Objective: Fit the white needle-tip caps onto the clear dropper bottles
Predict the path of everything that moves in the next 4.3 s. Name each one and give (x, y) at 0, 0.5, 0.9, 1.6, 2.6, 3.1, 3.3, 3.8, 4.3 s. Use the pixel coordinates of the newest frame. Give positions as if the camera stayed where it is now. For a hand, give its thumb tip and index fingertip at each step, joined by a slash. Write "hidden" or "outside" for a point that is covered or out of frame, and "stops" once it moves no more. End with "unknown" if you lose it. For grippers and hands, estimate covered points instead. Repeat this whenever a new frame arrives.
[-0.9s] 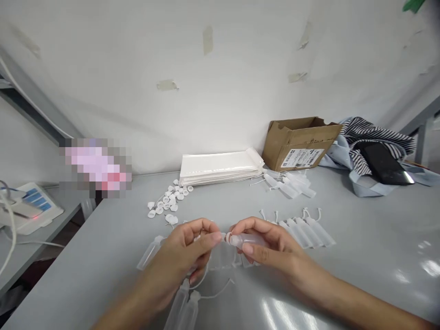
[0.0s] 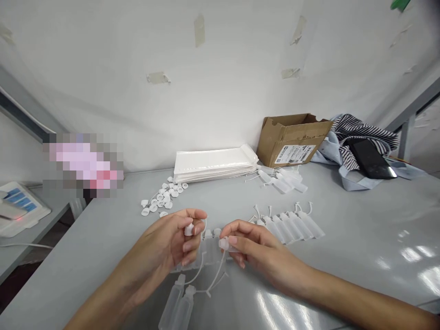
clear dropper bottle with tether: (233, 246) (227, 252) (231, 254) (237, 251) (244, 272) (245, 275) (243, 269) stops
white needle-tip cap: (189, 229) (212, 240) (222, 245) (225, 242) (226, 258) (224, 261) (224, 254) (226, 258) (228, 263)
left hand: (197, 216)/(205, 218) (212, 219)/(228, 222) (221, 225)/(231, 227) (221, 230)/(228, 234) (224, 244)/(225, 237) (230, 264)/(229, 265) (229, 269)/(227, 232) (228, 249)/(216, 276) (228, 261)/(224, 260)
right hand: (227, 237)/(220, 242) (226, 241)/(221, 249) (232, 239)/(224, 244) (231, 233)/(230, 241) (230, 239)/(227, 263) (226, 243)/(224, 266) (228, 238)/(226, 261) (224, 260)/(231, 268) (226, 239)/(237, 263)

